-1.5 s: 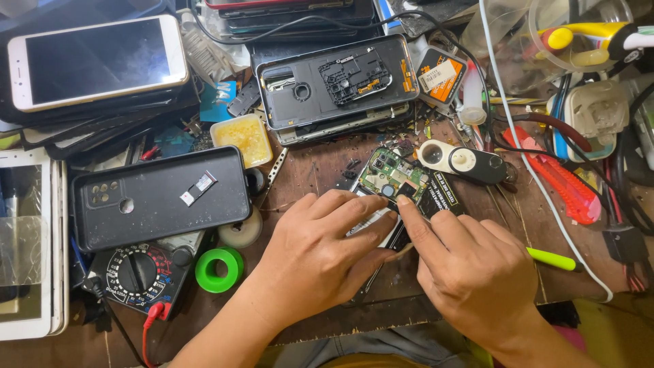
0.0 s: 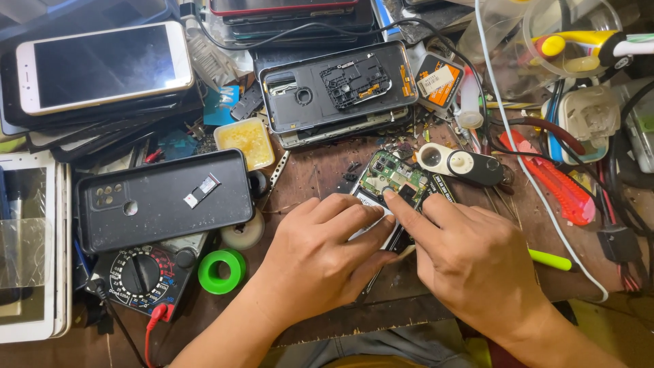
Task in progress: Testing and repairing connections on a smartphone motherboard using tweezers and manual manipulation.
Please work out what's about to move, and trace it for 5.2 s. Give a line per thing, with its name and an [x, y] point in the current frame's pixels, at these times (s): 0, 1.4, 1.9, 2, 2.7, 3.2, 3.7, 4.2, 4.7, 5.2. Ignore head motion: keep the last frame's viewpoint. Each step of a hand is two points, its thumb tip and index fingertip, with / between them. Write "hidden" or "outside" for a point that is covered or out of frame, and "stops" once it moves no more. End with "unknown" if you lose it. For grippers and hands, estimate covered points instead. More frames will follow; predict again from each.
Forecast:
left hand: [396, 249]/[391, 224] [413, 270]/[397, 210] [411, 267]/[400, 198] [412, 267]/[398, 198] [414, 279]/[383, 200] [412, 271]/[397, 204] [408, 258]/[379, 180] [410, 255]/[382, 175] [397, 264]/[376, 178] [396, 262]/[388, 179]
right hand: [437, 234]/[389, 196] [449, 218]/[415, 205] [452, 217]/[421, 205] [454, 217]/[422, 203] [460, 230]/[417, 204] [447, 239]/[416, 204] [445, 234]/[416, 203] [448, 233]/[419, 206] [453, 238]/[425, 212] [446, 232]/[421, 209]

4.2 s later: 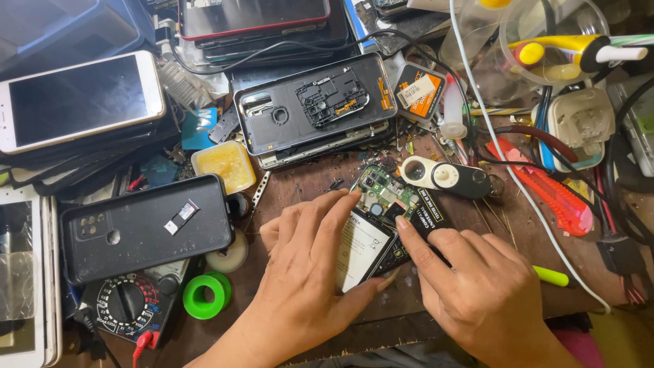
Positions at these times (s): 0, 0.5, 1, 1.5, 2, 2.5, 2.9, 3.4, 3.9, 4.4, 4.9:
left hand: [390, 277]/[357, 196] [380, 284]/[352, 198] [378, 282]/[364, 199] [383, 281]/[373, 234] [386, 279]/[382, 227] [386, 281]/[382, 227] [387, 281]/[383, 222] [386, 280]/[383, 222] [388, 280]/[371, 223] [386, 280]/[377, 218] [392, 290]/[376, 218]
right hand: [431, 251]/[400, 224] [436, 256]/[405, 231] [429, 250]/[402, 227] [432, 246]/[402, 225] [428, 249]/[404, 230] [424, 252]/[400, 227] [430, 248]/[403, 223] [426, 251]/[402, 228] [422, 247]/[396, 226] [436, 254]/[397, 222] [435, 246]/[424, 213]

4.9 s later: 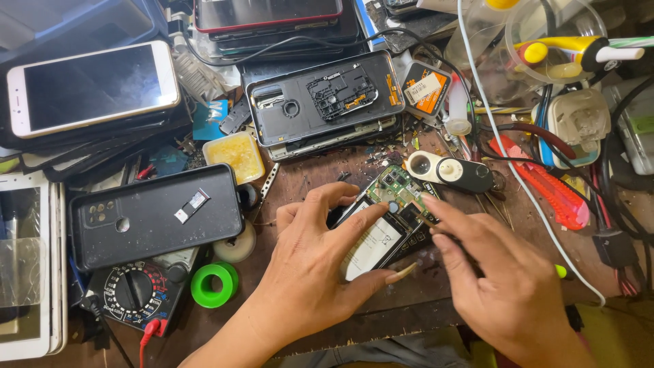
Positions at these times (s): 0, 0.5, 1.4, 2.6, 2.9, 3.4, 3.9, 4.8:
metal tweezers: hidden [469, 231] [461, 259] [464, 271] [458, 271] [459, 268] [446, 273] [442, 266]
left hand: [398, 278]/[383, 208] [389, 269]/[367, 234] [393, 286]/[369, 241] [392, 280]/[384, 219] [396, 285]/[386, 218] [394, 286]/[374, 220] stops
right hand: [440, 236]/[430, 203] [476, 239]/[484, 180] [418, 237]/[411, 226] [419, 242]/[413, 231] [416, 242]/[409, 231] [416, 241]/[406, 230] [410, 242]/[402, 231] [405, 236]/[396, 227]

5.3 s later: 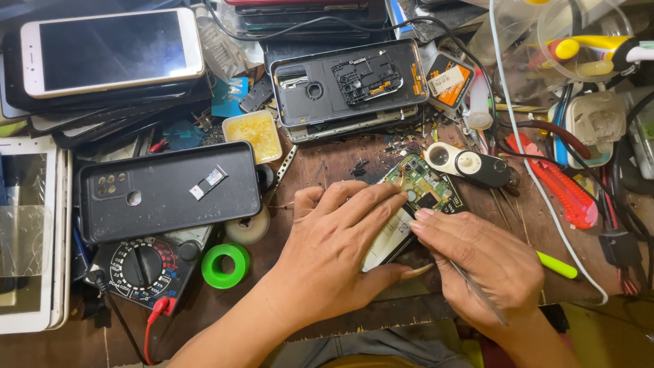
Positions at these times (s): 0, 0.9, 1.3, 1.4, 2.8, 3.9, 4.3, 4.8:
metal tweezers: [460, 271] [446, 285] [484, 260] [480, 258] [464, 283] [479, 262] [481, 267] [506, 263]
left hand: [417, 272]/[403, 198] [412, 269]/[405, 202] [412, 273]/[406, 198] [413, 275]/[406, 199] [408, 269]/[406, 199] [410, 269]/[407, 200] [410, 269]/[409, 200] [414, 269]/[398, 212]
right hand: [441, 235]/[413, 228] [440, 253]/[407, 238] [443, 231]/[434, 223] [443, 230]/[436, 221] [446, 250]/[416, 233] [445, 233]/[433, 223] [443, 236]/[427, 234] [458, 232]/[455, 222]

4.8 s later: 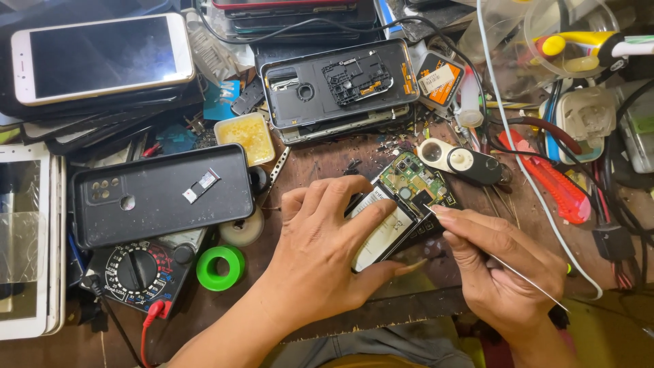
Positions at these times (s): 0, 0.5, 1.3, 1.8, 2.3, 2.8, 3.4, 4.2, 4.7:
opened smartphone with exposed green motherboard and battery: [383, 217] [384, 221] [411, 239] [408, 234] [403, 238] [412, 232] [396, 227] stops
metal tweezers: [496, 260] [507, 253] [507, 242] [498, 246] [517, 248] [513, 241] [515, 241] [515, 235] [514, 231]
left hand: [406, 267]/[389, 210] [398, 297]/[362, 204] [449, 355]/[388, 213] [399, 257]/[408, 210] [381, 244]/[387, 194] [388, 243]/[396, 194] [451, 275]/[381, 186] [441, 264]/[388, 192] [438, 266]/[386, 194]
right hand: [449, 229]/[445, 220] [459, 220]/[454, 208] [472, 223]/[453, 204] [465, 231]/[437, 205] [489, 232]/[455, 204] [485, 225]/[454, 200] [484, 232]/[452, 200] [482, 224]/[453, 212] [480, 219]/[446, 206]

